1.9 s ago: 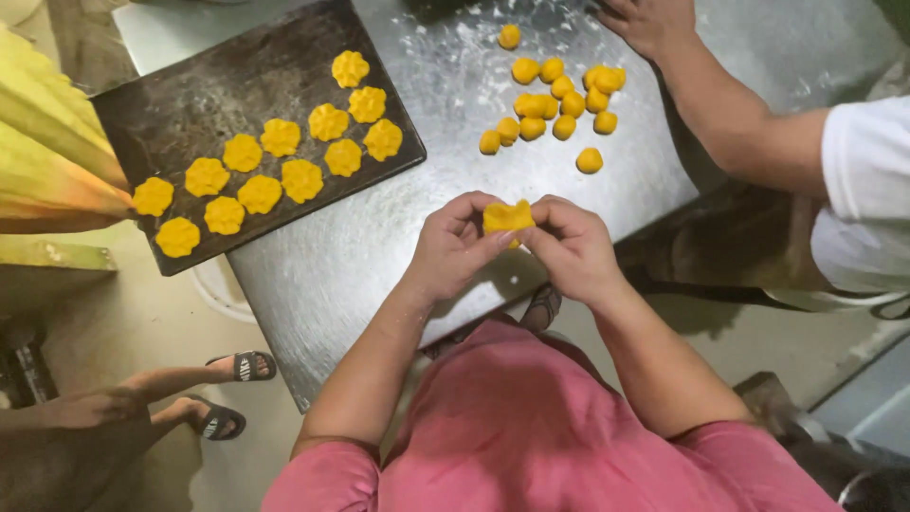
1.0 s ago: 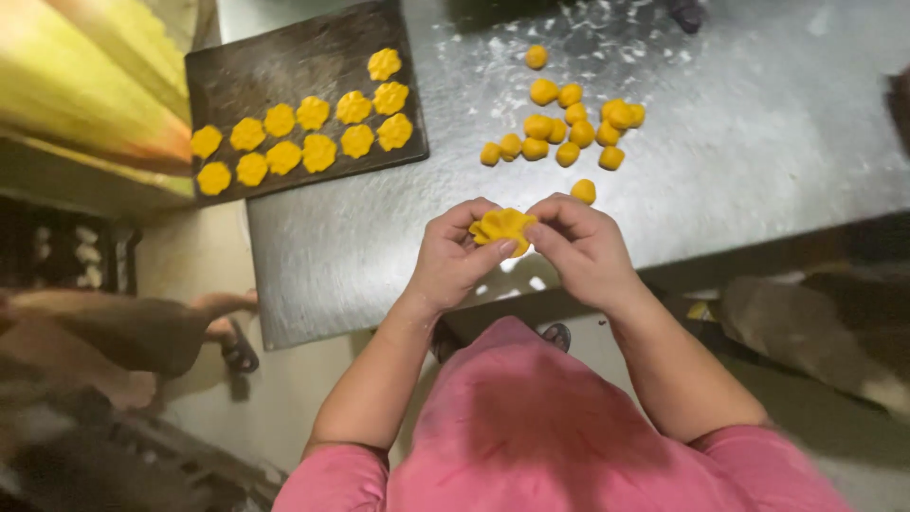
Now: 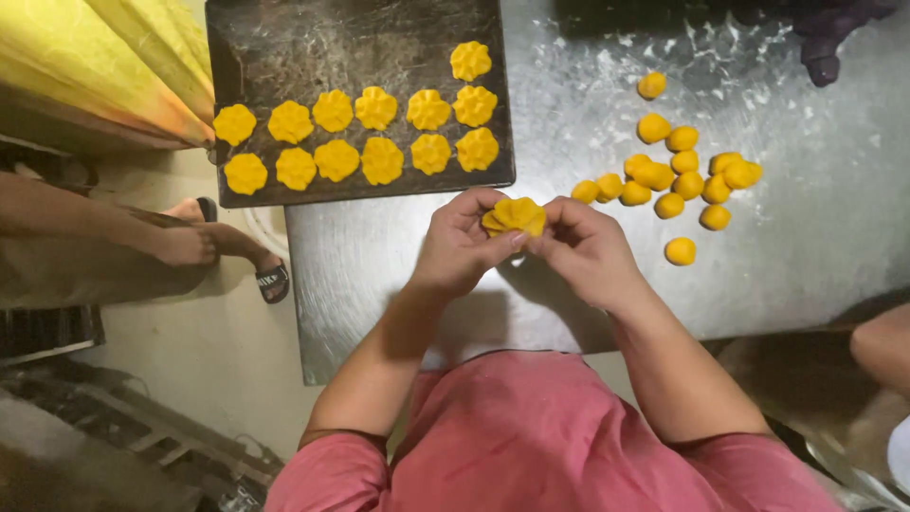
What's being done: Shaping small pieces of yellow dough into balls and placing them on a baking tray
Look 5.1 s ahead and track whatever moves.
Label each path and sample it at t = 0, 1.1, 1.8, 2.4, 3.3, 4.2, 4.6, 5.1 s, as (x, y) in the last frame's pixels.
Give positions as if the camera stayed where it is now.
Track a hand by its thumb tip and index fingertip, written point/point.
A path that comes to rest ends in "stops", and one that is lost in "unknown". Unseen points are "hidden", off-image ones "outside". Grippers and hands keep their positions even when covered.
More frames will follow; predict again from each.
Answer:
yellow dough piece: (513, 218) (429, 63) stops
yellow dough piece: (584, 193) (589, 217) (601, 261) (548, 266) (591, 277) (474, 198) (447, 162) (380, 61)
left hand: (523, 240)/(512, 208) (601, 226)/(593, 212) (617, 277)/(613, 249) (548, 289)/(552, 259) (620, 321)/(604, 286) (461, 217)/(460, 184) (428, 171)/(427, 146) (362, 39)/outside
right hand: (530, 242)/(533, 232) (663, 270)/(654, 250) (633, 281)/(623, 265) (554, 294)/(562, 285) (632, 321)/(633, 310) (473, 205)/(472, 199) (430, 162)/(433, 154) (558, 248)/(558, 223)

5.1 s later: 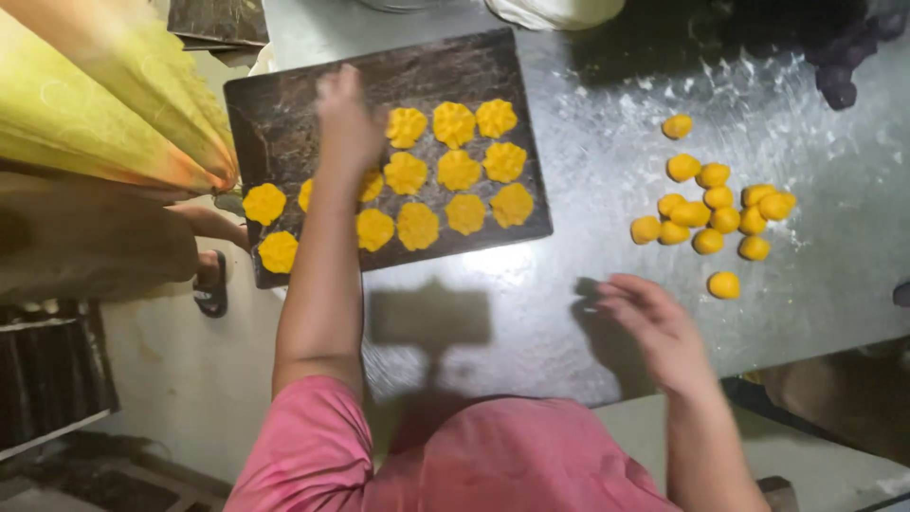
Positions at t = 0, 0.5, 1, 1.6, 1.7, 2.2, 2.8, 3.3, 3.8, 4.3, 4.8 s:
yellow dough piece: (646, 229) (652, 228) (697, 326) (638, 335) (627, 342) (637, 376) (658, 396) (617, 418) (567, 440) (615, 443) (639, 436)
left hand: (394, 115)/(364, 75) (658, 240)/(644, 220) (716, 347)/(706, 310) (644, 351)/(644, 316) (630, 359)/(628, 324) (645, 394)/(649, 353) (678, 416)/(664, 373) (630, 441)/(620, 402) (572, 460)/(576, 426) (621, 474)/(617, 443) (660, 468)/(649, 419)
right hand: (617, 309)/(611, 282) (744, 299)/(735, 276) (709, 333)/(702, 314) (655, 347)/(654, 342) (648, 348)/(644, 344) (667, 392)/(661, 377) (721, 414)/(710, 402) (649, 449)/(648, 429) (588, 459)/(588, 453) (646, 468)/(640, 450) (692, 470)/(677, 452)

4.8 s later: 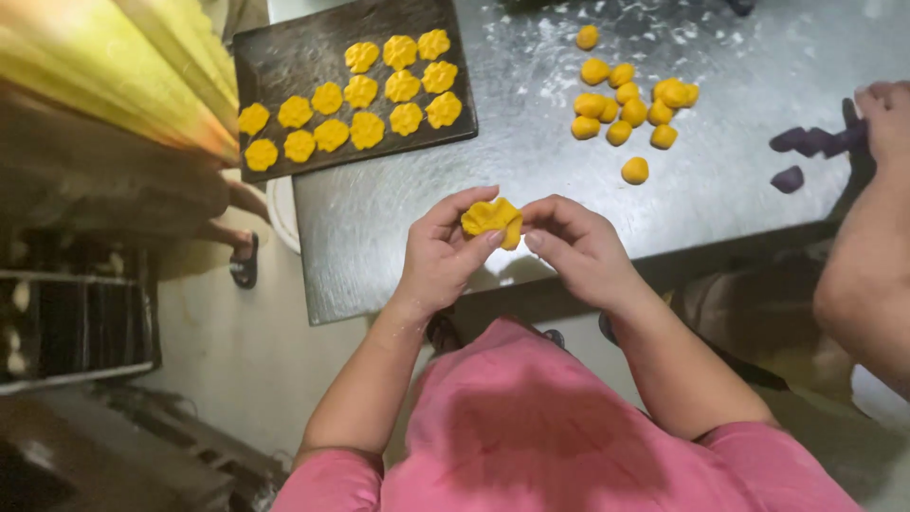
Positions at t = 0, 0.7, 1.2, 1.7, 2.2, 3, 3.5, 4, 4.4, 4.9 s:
yellow dough piece: (492, 220) (419, 178) (318, 45) (341, 61) stops
yellow dough piece: (634, 171) (634, 171) (634, 171) (634, 171) (606, 194) (584, 216) (508, 216) (522, 212) (566, 196) (560, 192)
left hand: (500, 236)/(491, 196) (419, 187)/(408, 162) (311, 41)/(305, 28) (361, 73)/(331, 35) (613, 193)/(606, 177) (595, 224)/(592, 208) (511, 229)/(510, 200) (521, 231)/(524, 196) (571, 213)/(566, 187) (566, 209)/(552, 180)
right hand: (526, 234)/(516, 223) (477, 206)/(477, 189) (507, 215)/(511, 210) (627, 219)/(643, 212) (600, 199)/(616, 178) (595, 226)/(594, 218) (514, 228)/(518, 218) (532, 221)/(532, 217) (597, 194)/(585, 194) (601, 194)/(590, 187)

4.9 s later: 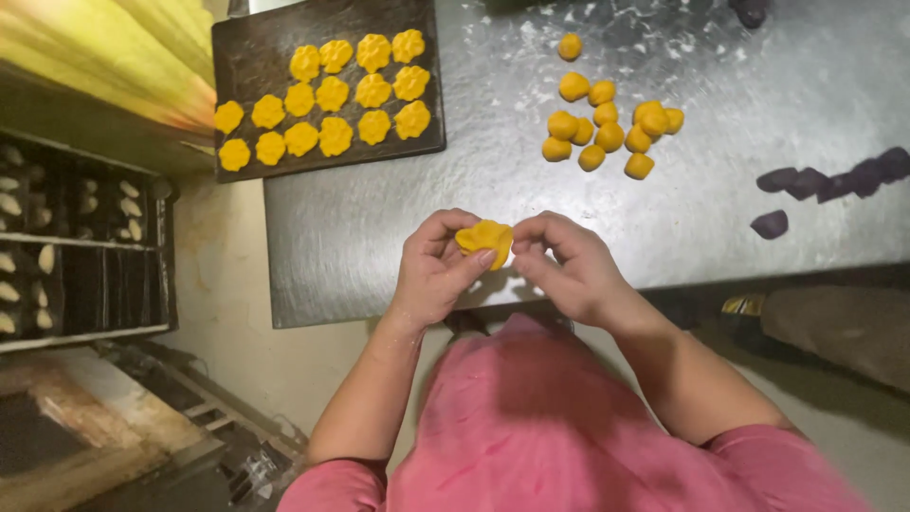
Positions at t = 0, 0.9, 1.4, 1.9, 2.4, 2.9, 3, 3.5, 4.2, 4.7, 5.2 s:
yellow dough piece: (485, 240) (335, 182) (270, 71) stops
yellow dough piece: (564, 127) (564, 127) (564, 127) (564, 127) (571, 183) (555, 254) (547, 255) (428, 291) (454, 286) (485, 254) (407, 207)
left hand: (490, 257)/(481, 224) (338, 200)/(334, 179) (270, 73)/(265, 54) (516, 135)/(522, 104) (578, 199)/(578, 167) (565, 268)/(564, 239) (557, 267)/(561, 237) (423, 314)/(425, 295) (449, 314)/(447, 296) (495, 274)/(488, 249) (381, 223)/(374, 197)
right hand: (517, 252)/(510, 242) (336, 194)/(338, 189) (400, 204)/(411, 183) (546, 254)/(558, 232) (615, 259)/(614, 235) (572, 271)/(574, 270) (570, 268)/(562, 263) (431, 322)/(438, 297) (458, 314)/(459, 309) (509, 269)/(500, 262) (399, 228)/(395, 216)

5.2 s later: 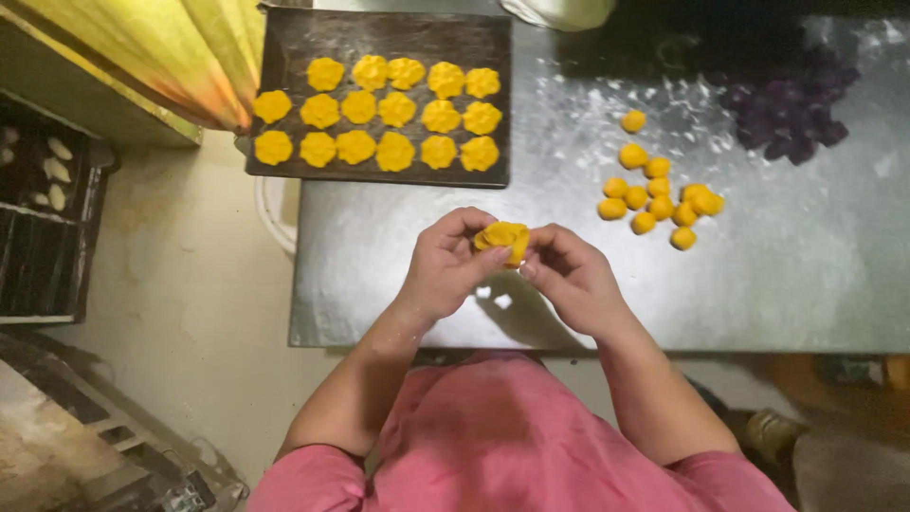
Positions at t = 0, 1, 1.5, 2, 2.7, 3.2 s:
yellow dough piece: (502, 240) (287, 64) stops
yellow dough piece: (614, 188) (614, 188) (619, 184) (693, 267) (634, 320) (530, 396)
left hand: (507, 256)/(499, 227) outside (622, 181)/(617, 166) (707, 278)/(709, 265) (646, 340)/(643, 325) (533, 422)/(534, 395)
right hand: (521, 263)/(517, 250) (532, 246)/(536, 231) (647, 301)/(643, 283) (704, 283)/(700, 263) (647, 340)/(644, 336) (549, 416)/(545, 401)

